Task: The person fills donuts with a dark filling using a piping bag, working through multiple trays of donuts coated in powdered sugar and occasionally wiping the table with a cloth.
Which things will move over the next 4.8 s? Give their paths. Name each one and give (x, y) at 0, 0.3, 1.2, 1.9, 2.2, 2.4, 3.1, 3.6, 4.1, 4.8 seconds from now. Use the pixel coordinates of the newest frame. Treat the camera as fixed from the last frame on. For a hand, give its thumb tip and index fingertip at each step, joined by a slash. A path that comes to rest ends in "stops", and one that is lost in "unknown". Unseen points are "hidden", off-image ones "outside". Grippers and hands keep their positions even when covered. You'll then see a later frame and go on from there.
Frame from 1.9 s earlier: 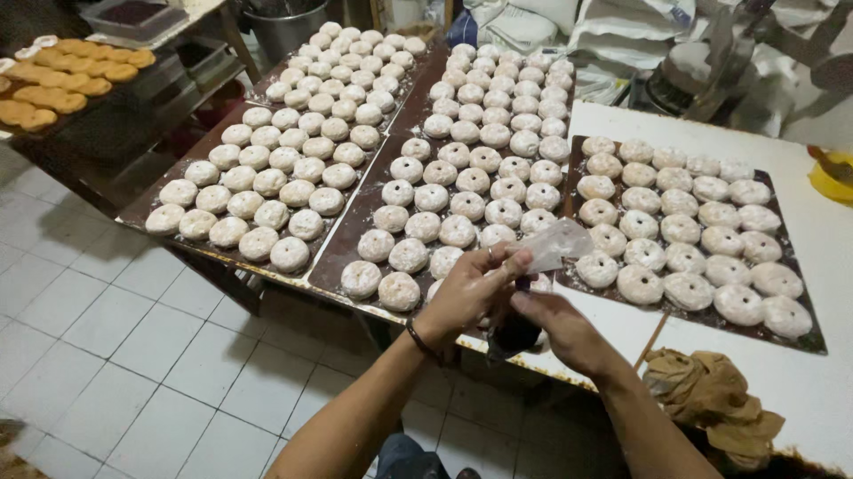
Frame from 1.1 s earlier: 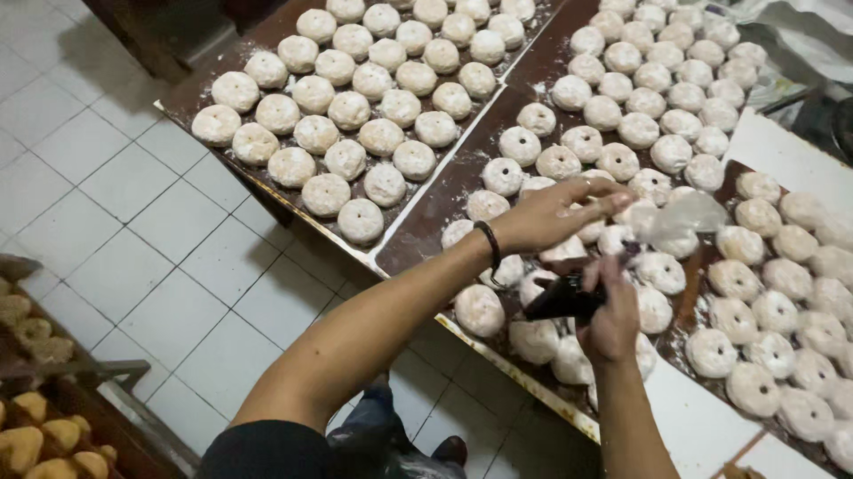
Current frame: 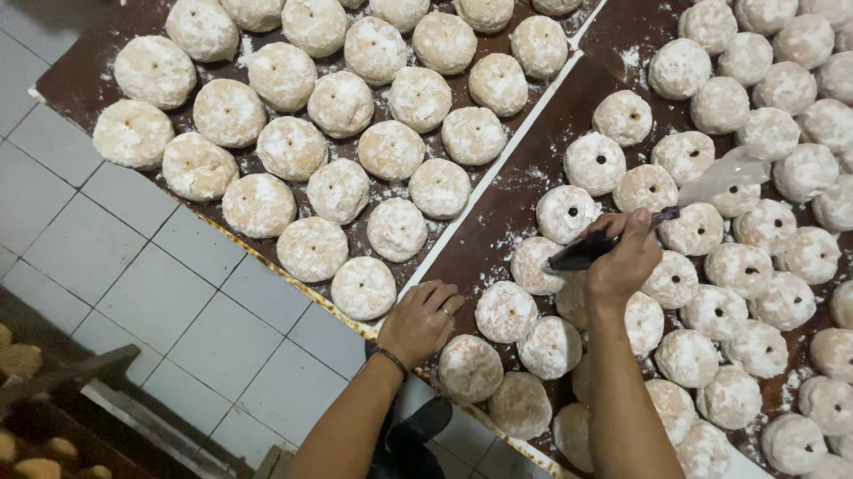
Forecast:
piping bag with dark filling: (624, 233) (612, 239) (624, 238) (722, 274) (702, 282) (686, 272) (681, 271) (688, 271) (742, 308) (732, 325)
right hand: (649, 213)/(616, 233) (637, 223)/(603, 241) (660, 215)/(629, 229) (791, 250)/(743, 264) (759, 262)/(718, 269) (728, 253)/(694, 264) (722, 251)/(689, 260) (738, 253)/(693, 264) (811, 293)/(771, 297) (784, 316)/(752, 319)

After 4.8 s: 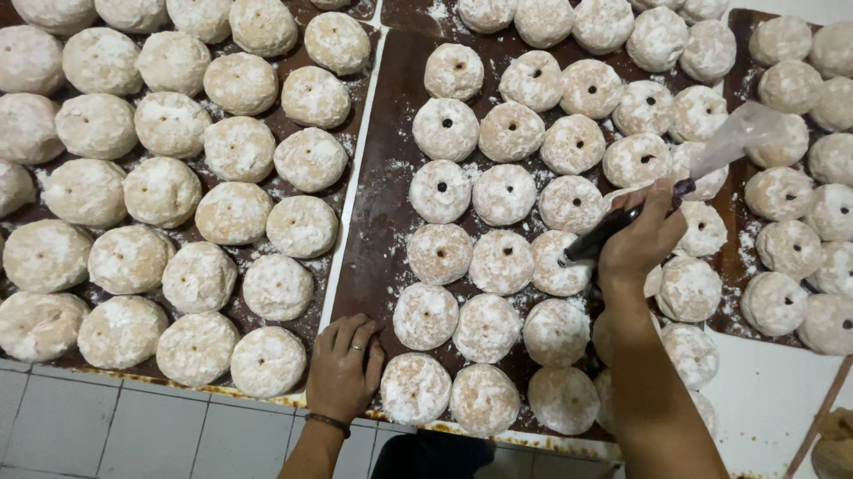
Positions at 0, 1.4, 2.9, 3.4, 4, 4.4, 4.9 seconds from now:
piping bag with dark filling: (630, 216) (684, 221) (682, 223) (692, 225) (802, 232) (771, 225) (751, 232)
left hand: (376, 344)/(375, 325) (376, 340)/(375, 321) (367, 335)/(365, 317) stops
right hand: (668, 185)/(644, 201) (753, 188)/(714, 201) (734, 198)/(701, 208) (747, 197)/(713, 206) outside/(838, 221) (824, 205)/(794, 211) (792, 212)/(756, 221)

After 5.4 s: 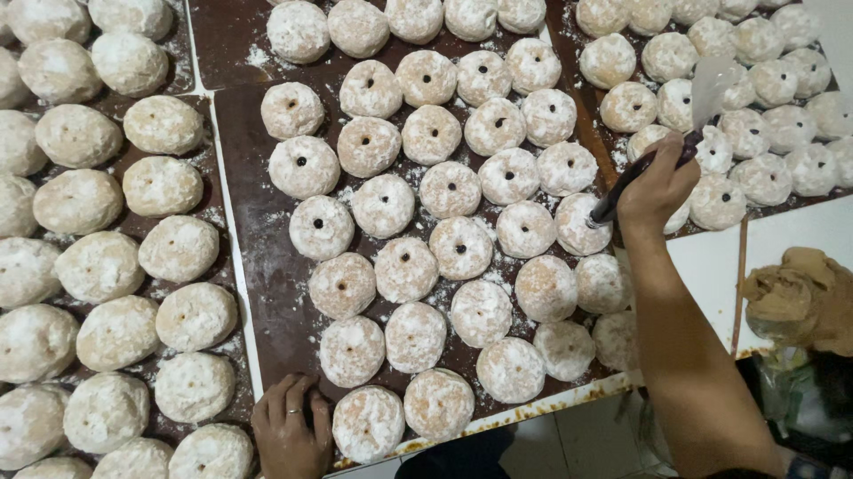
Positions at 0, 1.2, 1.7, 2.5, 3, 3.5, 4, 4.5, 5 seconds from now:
piping bag with dark filling: (644, 170) (697, 327) outside outside outside hidden hidden hidden hidden
crumpled brown cloth: (802, 303) (802, 303) (802, 303) (802, 303) (802, 303) (820, 322) outside (763, 339) (831, 363)
left hand: (317, 395)/(310, 378) (279, 450)/(278, 430) outside outside outside (801, 363)/(793, 339) (844, 388)/outside (845, 380)/outside (843, 444)/(825, 409)
right hand: (679, 136)/(650, 155) (742, 298)/(738, 296) outside outside outside outside outside outside outside

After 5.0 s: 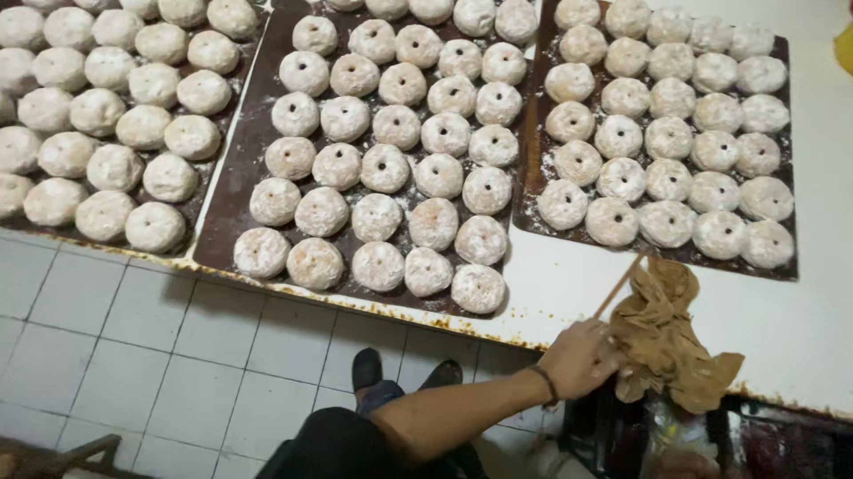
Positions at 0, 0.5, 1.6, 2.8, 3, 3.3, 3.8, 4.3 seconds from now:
piping bag with dark filling: hidden (571, 237) (527, 173) (537, 156) (548, 154) (497, 139) (463, 144) (468, 133)
crumpled brown cloth: (669, 339) (671, 304) stops
left hand: (607, 358)/(610, 336) (337, 311)/(356, 305) (339, 302)/(334, 307) (342, 304)/(340, 311) (338, 303)/(335, 310) (334, 301)/(341, 302) stops
right hand: (684, 364)/(672, 353) (608, 208)/(591, 216) (520, 154)/(517, 161) (534, 135)/(526, 154) (555, 129)/(544, 146) (500, 117)/(492, 138) (452, 127)/(458, 128) (451, 119)/(469, 113)

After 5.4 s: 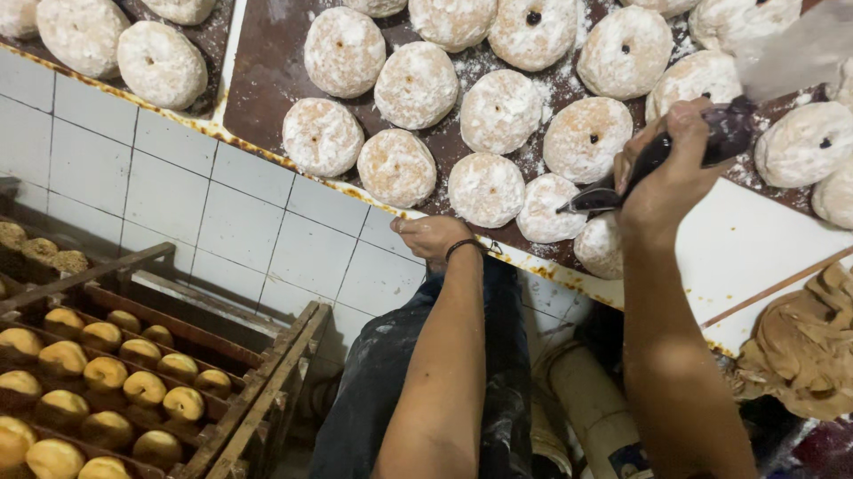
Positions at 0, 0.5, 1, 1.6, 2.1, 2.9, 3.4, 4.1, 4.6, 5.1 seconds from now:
piping bag with dark filling: (693, 137) (630, 148) (641, 147) (707, 143) (749, 195) (724, 194) (742, 187) (721, 186) (591, 102) (558, 106)
left hand: (396, 226)/(402, 219) (393, 226)/(403, 219) (390, 225)/(399, 217) (394, 227)/(402, 223) (384, 224)/(390, 219) (385, 226)/(394, 219) (385, 224)/(395, 218) (351, 206)/(374, 196) (335, 210)/(351, 200) (350, 203)/(353, 192)
right hand: (678, 109)/(664, 124) (603, 131)/(627, 128) (619, 121)/(652, 110) (700, 112)/(687, 123) (748, 165)/(742, 168) (711, 165)/(732, 166) (736, 156)/(751, 158) (776, 135)/(756, 163) (577, 68)/(569, 98) (522, 85)/(534, 85)

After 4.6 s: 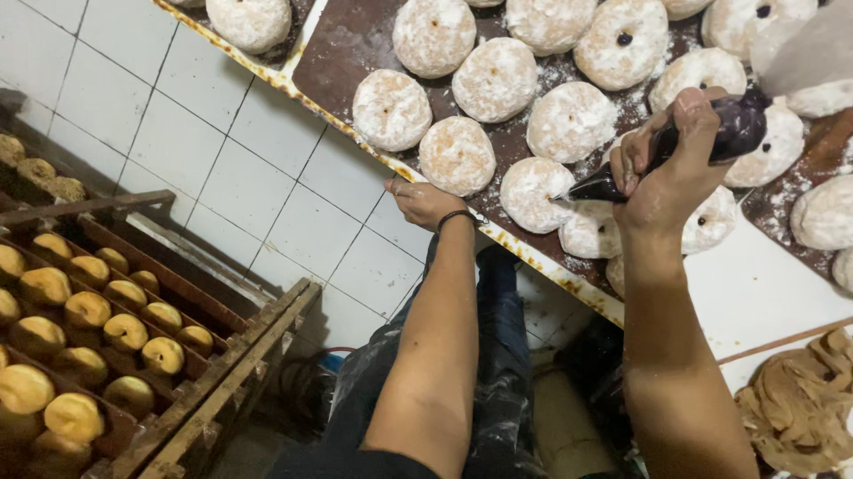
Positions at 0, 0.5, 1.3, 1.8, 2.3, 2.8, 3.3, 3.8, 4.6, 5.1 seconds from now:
piping bag with dark filling: (700, 136) (657, 133) (684, 126) (751, 89) (746, 28) (684, 31) (721, 11) outside outside outside
left hand: (387, 187)/(397, 181) (402, 184)/(402, 173) (403, 186)/(407, 180) (399, 187)/(409, 182) (404, 193)/(410, 189) (404, 195)/(411, 190) (405, 196)/(416, 190) (405, 197)/(416, 193) (405, 188)/(423, 186) (396, 182)/(418, 183)
right hand: (696, 101)/(676, 127) (628, 105)/(636, 108) (655, 94)/(664, 90) (780, 57)/(723, 95) outside/(711, 29) (656, 7)/(677, 10) outside outside outside outside

